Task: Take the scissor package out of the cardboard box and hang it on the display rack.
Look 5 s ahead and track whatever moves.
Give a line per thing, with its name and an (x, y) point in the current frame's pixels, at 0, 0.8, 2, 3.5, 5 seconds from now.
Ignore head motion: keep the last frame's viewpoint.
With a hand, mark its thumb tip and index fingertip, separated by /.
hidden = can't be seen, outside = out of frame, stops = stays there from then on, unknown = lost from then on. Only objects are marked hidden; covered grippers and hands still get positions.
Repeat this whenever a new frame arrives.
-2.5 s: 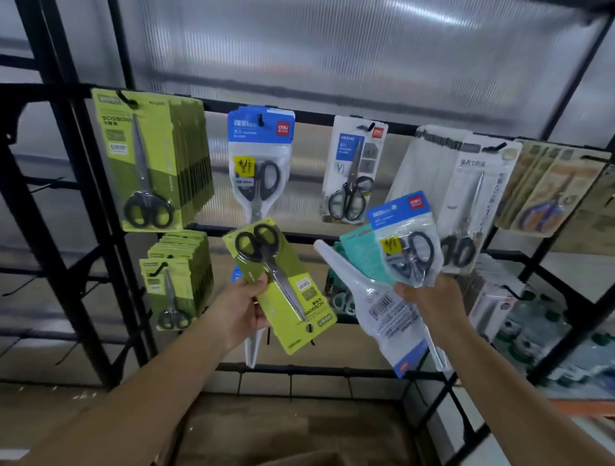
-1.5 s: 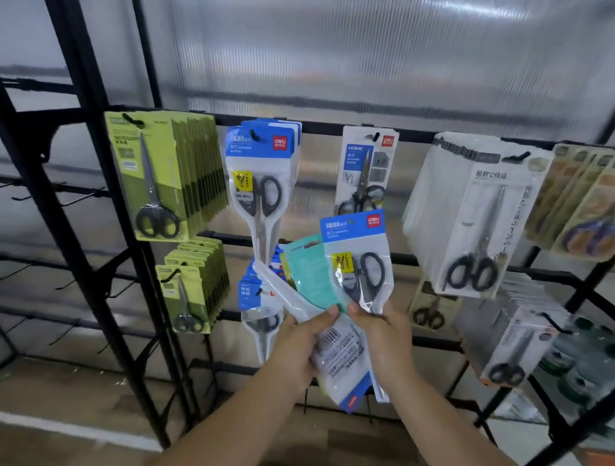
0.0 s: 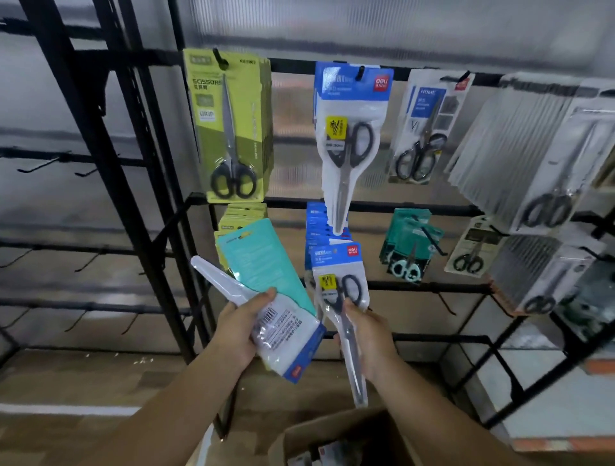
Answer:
green scissor package: (229, 258) (223, 253) (240, 342) (222, 328) (245, 309)
blue-white pouch with black scissors: (342, 300) (330, 281) (310, 258) hidden hidden
blue-white pouch with red scissors: (274, 325) (268, 316) (263, 324) (275, 262) (330, 255)
teal scissor package: (264, 264) (253, 252) (232, 261) (202, 276) (261, 280)
left hand: (277, 293)/(274, 285) (273, 287)/(269, 283) (254, 295)/(257, 281) (215, 286)/(222, 280) (237, 291)/(243, 289)
right hand: (339, 301)/(333, 312) (327, 282)/(323, 292) (278, 312)/(280, 313) (297, 270)/(289, 259) (282, 289)/(280, 283)

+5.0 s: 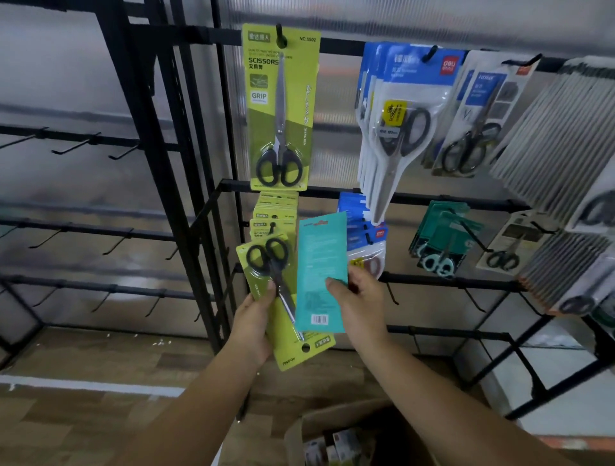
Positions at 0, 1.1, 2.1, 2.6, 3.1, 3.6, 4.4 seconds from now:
green scissor package: (285, 300) (411, 299) (395, 299) (408, 304) (382, 307) (323, 307) (270, 261)
teal scissor package: (322, 273) (482, 290) (481, 295) (488, 296) (453, 272) (447, 248) (447, 248)
left hand: (277, 282)/(282, 280) (406, 290)/(413, 289) (387, 290)/(399, 290) (401, 292)/(406, 295) (374, 293)/(381, 294) (319, 299)/(327, 299) (235, 286)/(241, 277)
right hand: (326, 282)/(325, 276) (472, 294)/(503, 258) (487, 301)/(501, 267) (496, 295)/(512, 263) (458, 267)/(461, 252) (345, 312)/(340, 302) (279, 282)/(289, 264)

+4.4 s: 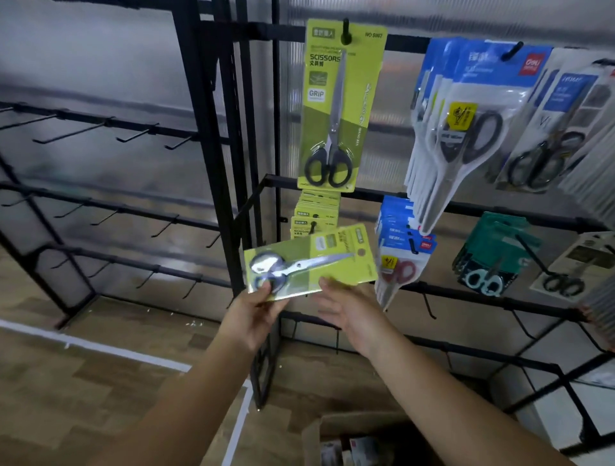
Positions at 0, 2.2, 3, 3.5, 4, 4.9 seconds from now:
green scissor package: hidden outside outside (470, 443) (583, 397) (548, 347)
white-orange scissor package: hidden outside (378, 462) (454, 385) (575, 296) (525, 224)
left hand: (272, 282)/(279, 274) outside outside (463, 452)/(468, 441) (542, 402)/(565, 391) (510, 225)/(533, 219)
right hand: (317, 283)/(328, 265) outside outside (470, 430)/(461, 419) (606, 441)/(580, 416) outside/(605, 388)

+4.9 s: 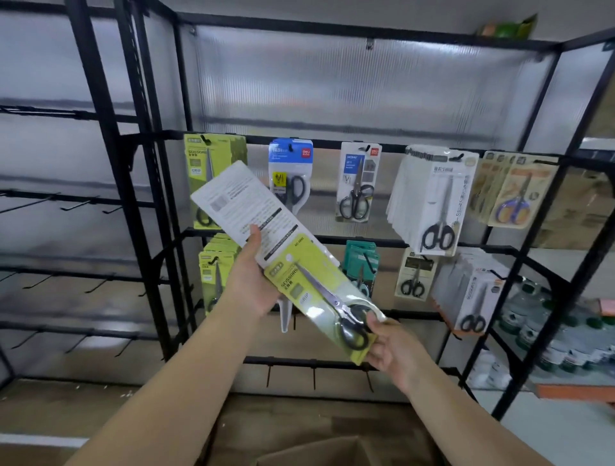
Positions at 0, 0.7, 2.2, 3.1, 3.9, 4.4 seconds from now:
green scissor package: (322, 298) (323, 270) (222, 300) (217, 284) stops
white-orange scissor package: (255, 221) (280, 262) (161, 314) (183, 292) (321, 230) (441, 225)
left hand: (260, 225)/(284, 224) (288, 247)/(297, 251) (169, 310)/(172, 306) (172, 295)/(190, 283) (295, 247)/(312, 228) (381, 268)/(399, 239)
right hand: (358, 318)/(359, 319) (342, 311)/(334, 308) (217, 315)/(214, 316) (232, 267)/(222, 286) (342, 276)/(346, 245) (447, 277)/(462, 245)

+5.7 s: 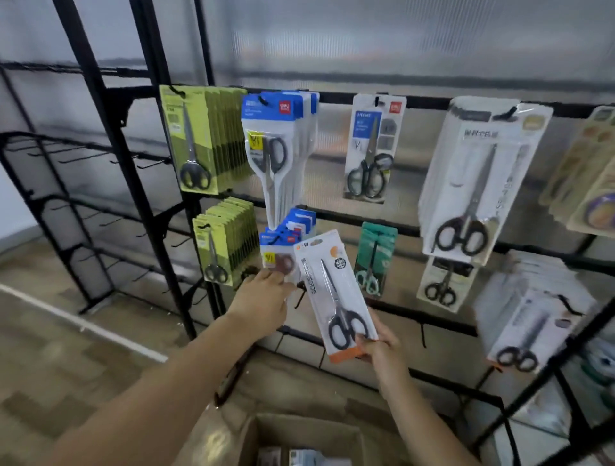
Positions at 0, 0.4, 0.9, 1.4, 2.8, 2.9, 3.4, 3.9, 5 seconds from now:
white-orange scissor package: (335, 295) (408, 352) (584, 393) (575, 385) hidden hidden hidden hidden hidden
white-orange scissor package: hidden outside outside outside outside outside outside outside (320, 420)
white deli scissor pouch: hidden (312, 465) (312, 465) (312, 465) (312, 465) (312, 465) outside outside (342, 406)
beige scissor package: hidden outside outside outside outside outside outside outside (284, 399)
left hand: (283, 295)/(295, 280) (347, 326)/(355, 315) (466, 361)/(470, 356) (458, 348)/(465, 340) outside outside outside outside (284, 407)/(287, 401)
right hand: (352, 344)/(353, 309) (430, 407)/(430, 381) outside outside outside outside outside/(315, 456) outside (332, 442)/(335, 431)

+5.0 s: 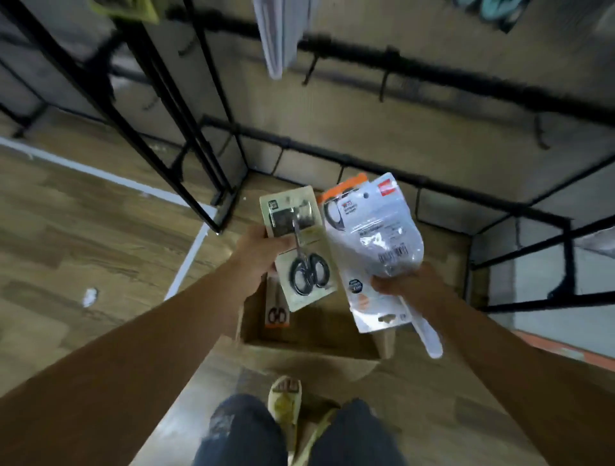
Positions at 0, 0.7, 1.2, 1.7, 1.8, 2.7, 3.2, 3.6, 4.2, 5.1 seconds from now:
white deli scissor pouch: (386, 240) hidden hidden hidden hidden hidden hidden outside hidden hidden

